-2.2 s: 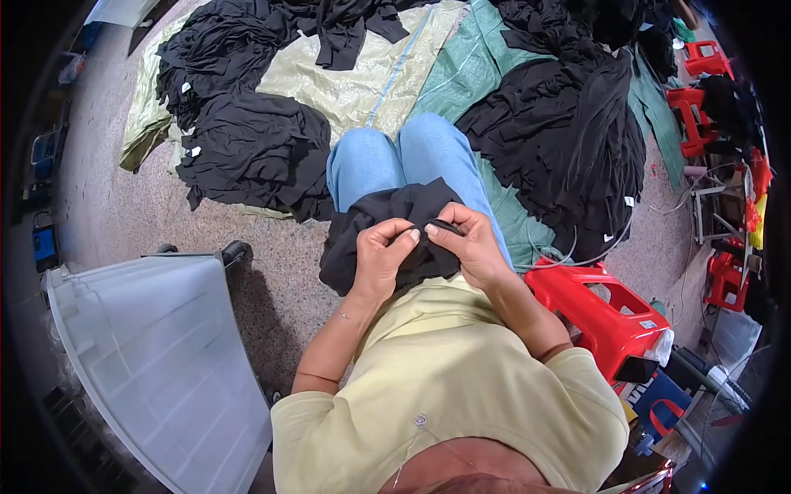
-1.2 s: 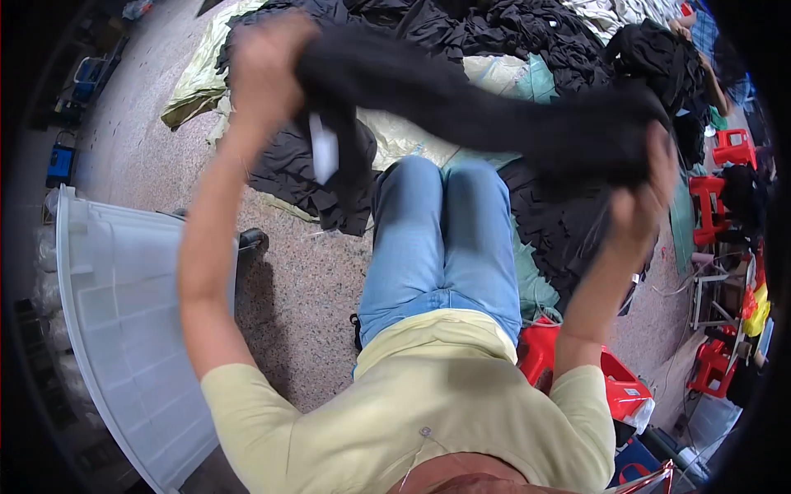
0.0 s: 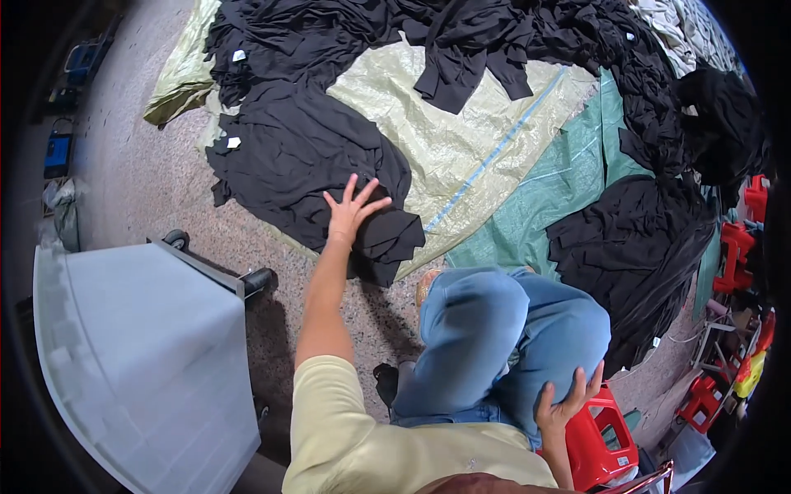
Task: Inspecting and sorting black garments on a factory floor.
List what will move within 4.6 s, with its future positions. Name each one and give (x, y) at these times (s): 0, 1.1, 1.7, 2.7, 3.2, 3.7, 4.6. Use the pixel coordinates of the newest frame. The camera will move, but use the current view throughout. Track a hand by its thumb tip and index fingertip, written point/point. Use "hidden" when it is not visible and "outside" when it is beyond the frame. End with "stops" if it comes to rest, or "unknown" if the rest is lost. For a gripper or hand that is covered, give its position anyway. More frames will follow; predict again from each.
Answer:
black garment: (309, 161) (282, 165) (202, 320) (509, 345) (517, 348) (506, 336) (513, 355)
left hand: (357, 214)/(390, 197) (236, 195)/(222, 181) (181, 437)/(129, 428) (507, 403)/(504, 397) (514, 395)/(511, 384) (516, 369)/(514, 367) (518, 388)/(512, 386)
right hand: (554, 384)/(582, 367) (550, 382)/(579, 368) (542, 354)/(566, 335) (597, 340)/(593, 331) (610, 352)/(612, 349) (518, 405)/(535, 398) (520, 418)/(526, 419)

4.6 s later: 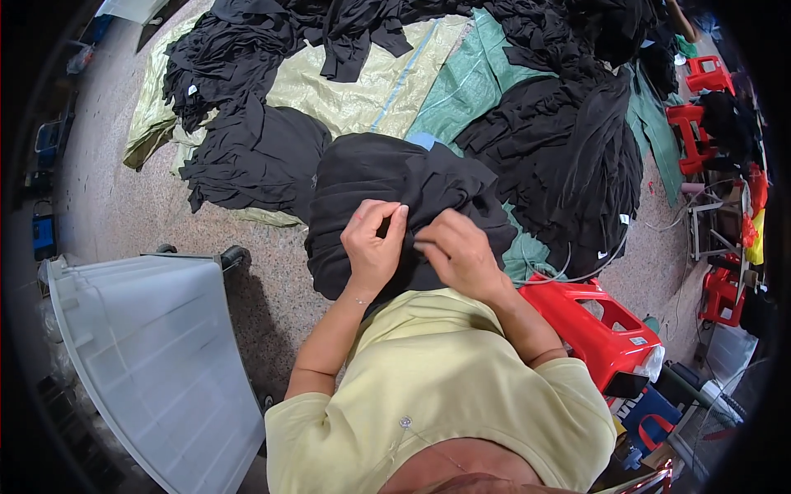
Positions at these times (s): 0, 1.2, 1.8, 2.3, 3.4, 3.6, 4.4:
black garment: (410, 204) (407, 204) (408, 206) (410, 206) (412, 204) (409, 204) (431, 195)
left hand: (403, 207)/(397, 207) (415, 241)/(413, 231) (414, 238)/(412, 240) (396, 216)/(407, 242) (416, 232)/(409, 236) (430, 236)/(419, 235) (391, 171)/(397, 168)
right hand: (425, 245)/(425, 236) (429, 235)/(428, 228) (425, 231)/(424, 232) (422, 256)/(422, 249) (418, 236)/(433, 242) (432, 197)/(449, 216) (428, 266)/(431, 254)

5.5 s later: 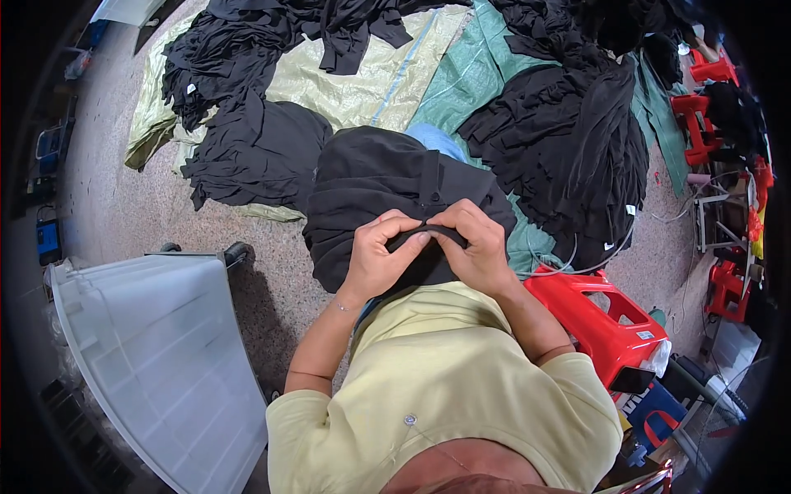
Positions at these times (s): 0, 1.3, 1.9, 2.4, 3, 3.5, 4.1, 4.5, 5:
black garment: (410, 198) (414, 199) (417, 205) (418, 197) (415, 200) (413, 204) (411, 208) (430, 227) (498, 268)
left hand: (425, 235)/(421, 228) (414, 212)/(409, 239) (381, 179)/(393, 189) (422, 209)/(419, 212) (423, 227)/(419, 229) (423, 243)/(424, 234) (423, 242)/(421, 248) (428, 276)/(401, 190) (313, 285)/(335, 244)
right hand: (434, 232)/(437, 222) (417, 263)/(413, 254) (427, 247)/(426, 236) (440, 233)/(444, 225) (439, 236)/(436, 224) (436, 239)/(438, 228) (429, 229)/(426, 234) (476, 273)/(482, 253) (686, 135)/(689, 114)

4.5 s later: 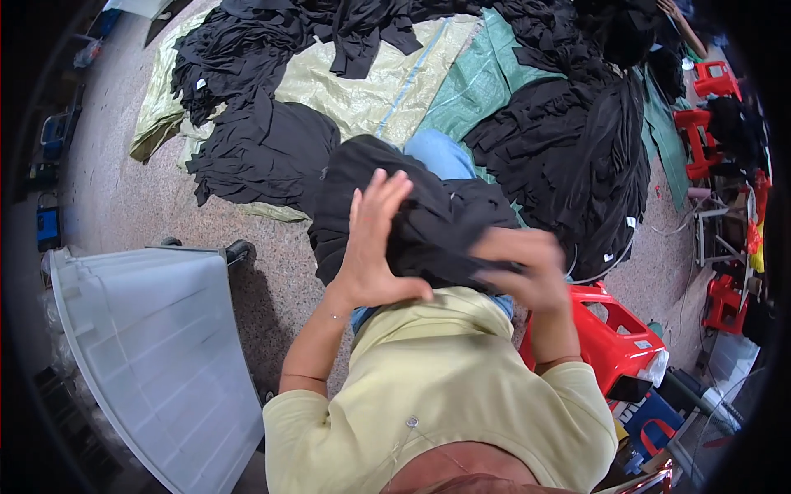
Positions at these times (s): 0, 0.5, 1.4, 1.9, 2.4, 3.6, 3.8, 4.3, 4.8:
black garment: (439, 228) (506, 267) hidden hidden hidden hidden hidden hidden hidden
black garment: hidden (387, 194) (426, 221) (429, 213) (422, 217) (423, 206) (425, 206) (422, 202) (420, 197)
left hand: (434, 278)/(411, 192) (319, 282)/(343, 241) (379, 210)/(379, 203) (423, 254)/(411, 212) (373, 268)/(379, 251) (434, 179)/(428, 172) (437, 172)/(429, 169) (430, 169)/(425, 177) (437, 190)/(437, 198)
right hand: (483, 274)/(489, 255) (686, 143)/(689, 124) (509, 222)/(505, 213) (536, 173)/(538, 171) (522, 211)/(505, 188) (460, 174)/(454, 159) (462, 153)/(463, 148) (450, 211)/(451, 199) (454, 210)/(454, 199)

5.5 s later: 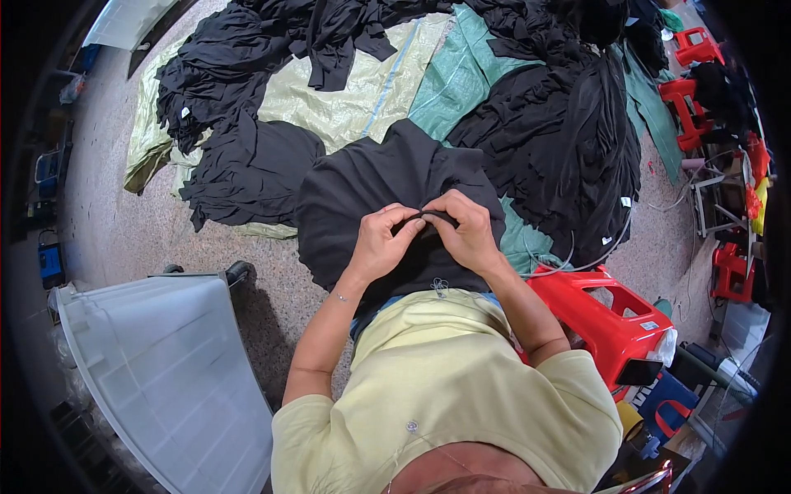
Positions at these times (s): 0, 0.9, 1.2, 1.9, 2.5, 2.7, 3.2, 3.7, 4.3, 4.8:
left hand: (422, 223)/(419, 217) (415, 221)/(417, 224) (415, 225)/(418, 224) (409, 220)/(407, 228) (432, 199)/(430, 196) (431, 204)/(430, 210) (422, 209)/(423, 214) (419, 212)/(420, 219) (425, 222)/(421, 230) (419, 228)/(416, 225)
right hand: (430, 217)/(432, 209) (429, 226)/(427, 217) (427, 223)/(428, 215) (419, 225)/(421, 224) (430, 250)/(426, 239) (436, 235)/(436, 223) (442, 226)/(443, 214) (436, 229)/(436, 217) stops

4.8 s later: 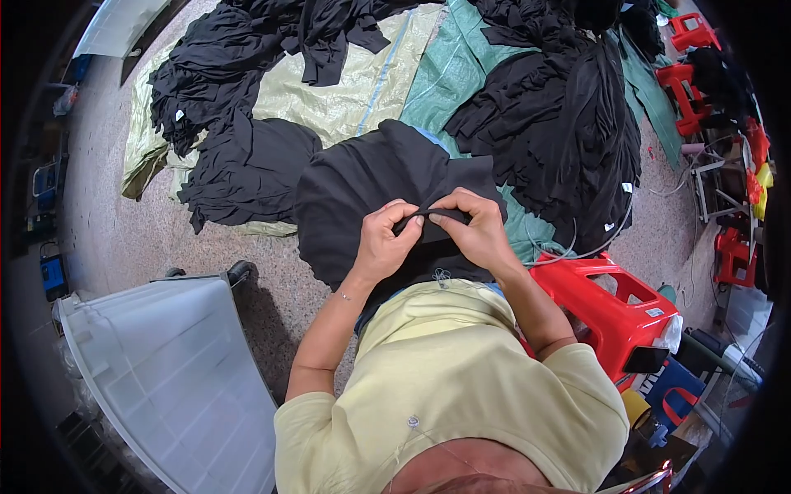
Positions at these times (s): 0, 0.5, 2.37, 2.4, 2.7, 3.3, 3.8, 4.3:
left hand: (420, 220)/(417, 217) (412, 210)/(413, 214) (431, 196)/(429, 203) (430, 197)/(428, 203) (429, 197)/(430, 203) (419, 191)/(420, 198) (427, 204)/(425, 209) (424, 215)/(423, 219)
right hand: (436, 219)/(435, 211) (432, 221)/(431, 218) (445, 220)/(446, 212) (445, 222)/(446, 214) (447, 219)/(450, 209) (444, 212)/(438, 206) (436, 237)/(437, 227) (440, 229)/(438, 216)

